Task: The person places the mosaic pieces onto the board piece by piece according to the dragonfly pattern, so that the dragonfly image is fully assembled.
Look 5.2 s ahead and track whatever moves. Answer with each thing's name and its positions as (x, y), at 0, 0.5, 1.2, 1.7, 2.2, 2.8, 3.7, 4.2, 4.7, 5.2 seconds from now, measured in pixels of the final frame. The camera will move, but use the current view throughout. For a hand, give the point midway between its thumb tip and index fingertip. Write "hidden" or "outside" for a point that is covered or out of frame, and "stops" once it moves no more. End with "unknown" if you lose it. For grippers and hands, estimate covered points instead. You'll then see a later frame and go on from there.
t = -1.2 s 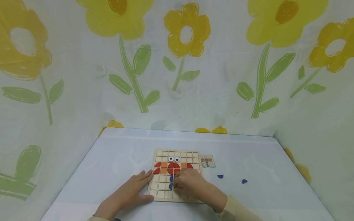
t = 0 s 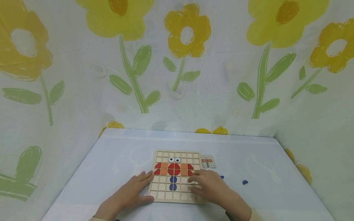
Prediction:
blue semicircle mosaic piece: (245, 182) (245, 182) (245, 182) (245, 182) (244, 182) (226, 182) (191, 185) (177, 187) (171, 192) (171, 194)
right hand: (188, 188) (223, 182) (246, 186) (244, 187) (243, 188) (226, 186) (189, 189) (175, 191) (168, 196) (167, 198)

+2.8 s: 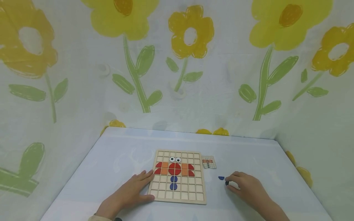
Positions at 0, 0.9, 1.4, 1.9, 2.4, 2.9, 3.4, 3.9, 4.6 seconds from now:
blue semicircle mosaic piece: (227, 182) (191, 185) (178, 186) (172, 191) (171, 194) stops
right hand: (226, 187) (189, 189) (176, 191) (168, 195) (168, 198) (168, 199) (168, 199) (171, 192) (213, 174)

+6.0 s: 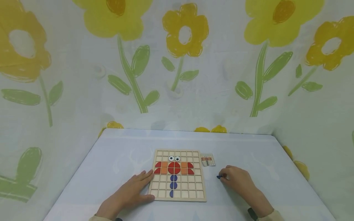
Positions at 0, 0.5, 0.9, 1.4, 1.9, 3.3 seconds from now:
blue semicircle mosaic piece: (219, 177) (218, 176) (218, 175) (217, 174) (209, 167) hidden
right hand: (221, 181) (216, 182) (216, 184) (216, 177) (208, 169) unknown

